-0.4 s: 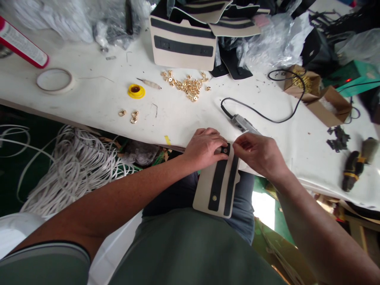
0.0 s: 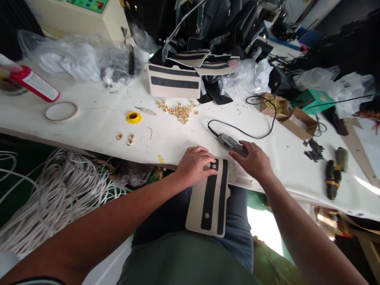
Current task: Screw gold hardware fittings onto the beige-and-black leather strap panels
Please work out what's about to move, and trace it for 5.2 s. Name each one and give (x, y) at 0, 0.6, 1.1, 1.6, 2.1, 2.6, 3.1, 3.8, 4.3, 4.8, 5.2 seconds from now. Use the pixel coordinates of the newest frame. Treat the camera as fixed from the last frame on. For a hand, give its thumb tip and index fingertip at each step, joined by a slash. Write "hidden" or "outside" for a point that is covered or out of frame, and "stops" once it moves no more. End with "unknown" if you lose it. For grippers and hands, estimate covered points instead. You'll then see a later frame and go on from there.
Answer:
grey corded electric screwdriver: (236, 147) (235, 149) (238, 149) (279, 146) (257, 144) (252, 143) (247, 142) (243, 150) (246, 153) (244, 152) (248, 155)
right hand: (231, 152)/(238, 143) (226, 143)/(233, 141) (237, 151)/(241, 146) (249, 144)/(249, 154) (229, 147)/(236, 157) unknown

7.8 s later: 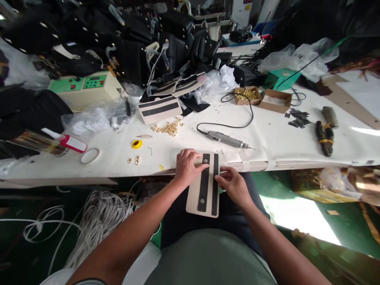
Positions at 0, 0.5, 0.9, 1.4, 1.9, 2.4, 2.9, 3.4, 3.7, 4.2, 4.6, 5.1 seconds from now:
beige-and-black leather panel with gold fittings: (204, 184) (199, 171) (207, 177) (209, 181) (210, 188) (212, 190) (219, 189) (260, 176) (331, 126) (352, 92) (352, 92) hidden
left hand: (206, 165)/(201, 158) (195, 173)/(201, 172) (201, 174)/(207, 178) (202, 175)/(201, 190) (205, 173)/(207, 184) (208, 175)/(207, 189) (211, 168)/(215, 168) (225, 153)/(219, 153) (222, 146)/(219, 149) (218, 149)/(219, 154) (215, 155)/(218, 158) (220, 157)/(221, 158)
right hand: (216, 175)/(219, 170) (198, 195)/(191, 188) (213, 178)/(213, 174) (214, 178)/(211, 178) (216, 178)/(212, 178) (220, 178)/(216, 174) (235, 169)/(232, 163) (282, 174)/(265, 175) (359, 118)/(351, 121) (267, 125)/(264, 127) (201, 107)/(202, 105) (190, 100)/(193, 100)

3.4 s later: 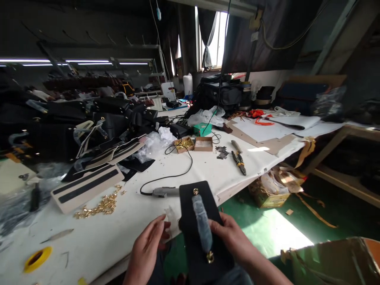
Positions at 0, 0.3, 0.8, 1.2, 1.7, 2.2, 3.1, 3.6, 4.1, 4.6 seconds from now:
beige-and-black leather panel with gold fittings: (203, 228) (237, 157) (236, 135) (236, 135) hidden hidden hidden hidden hidden hidden
beige-and-black leather panel with wrapped handle: (141, 162) (141, 162) (141, 162) (141, 162) (138, 169) (125, 235) outside outside outside outside
left hand: (163, 221)/(165, 218) (165, 208)/(167, 211) (163, 213)/(168, 217) (162, 221)/(167, 224) (169, 221)/(172, 221) (95, 243)/(115, 229) outside outside outside outside
right hand: (208, 222)/(204, 227) (241, 152)/(240, 154) (199, 172)/(200, 172) (143, 172)/(146, 168) (134, 164)/(138, 163) (124, 236)/(132, 232) outside outside outside outside

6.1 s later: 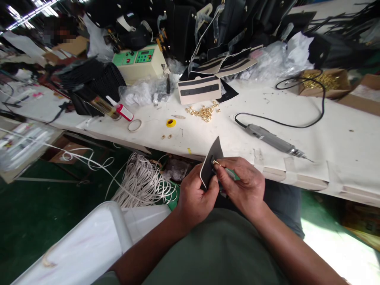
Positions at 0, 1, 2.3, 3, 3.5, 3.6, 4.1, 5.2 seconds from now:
beige-and-black leather panel with wrapped handle: (211, 162) (234, 180) (232, 172) (233, 171) (234, 170) (233, 169) (230, 171) (228, 172)
left hand: (214, 178)/(216, 169) (222, 163)/(217, 149) (231, 147)/(230, 146) (230, 147)/(229, 146) (231, 147)/(230, 146) (231, 147)/(230, 146) (231, 148)/(232, 141) (229, 148)/(232, 143)
right hand: (218, 167)/(215, 166) (235, 158)/(232, 164) (233, 145)/(234, 150) (234, 146)/(237, 147) (234, 146)/(238, 148) (234, 146)/(238, 148) (235, 147)/(239, 148) (234, 144)/(236, 144)

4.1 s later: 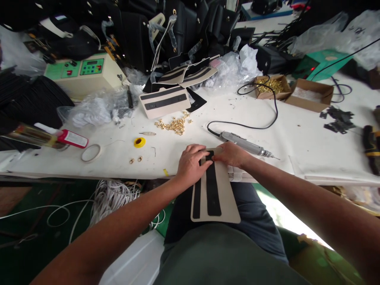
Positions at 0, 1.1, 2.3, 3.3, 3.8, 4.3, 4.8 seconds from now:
beige-and-black leather panel with wrapped handle: (214, 187) (211, 189) (208, 178) (208, 183) (213, 186) (215, 187) (216, 189)
right hand: (213, 159)/(217, 160) (212, 157)/(214, 156) (304, 125)/(303, 126) (297, 123)/(298, 126) (301, 125)/(301, 128) (303, 123)/(303, 122) (212, 159)/(213, 162)

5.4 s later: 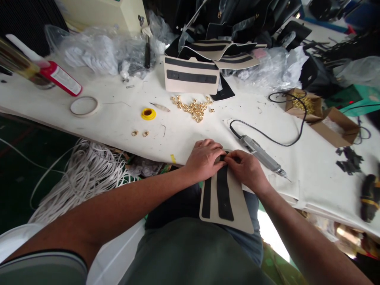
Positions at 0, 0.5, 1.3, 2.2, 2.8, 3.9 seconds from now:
grey corded electric screwdriver: (262, 155) (262, 155) (261, 155) (292, 134) (248, 130) (283, 136)
right hand: (227, 158)/(227, 161) (225, 158)/(228, 162) (250, 153)/(253, 147) (252, 137)/(255, 149) (235, 135)/(242, 137) (245, 138)/(247, 144)

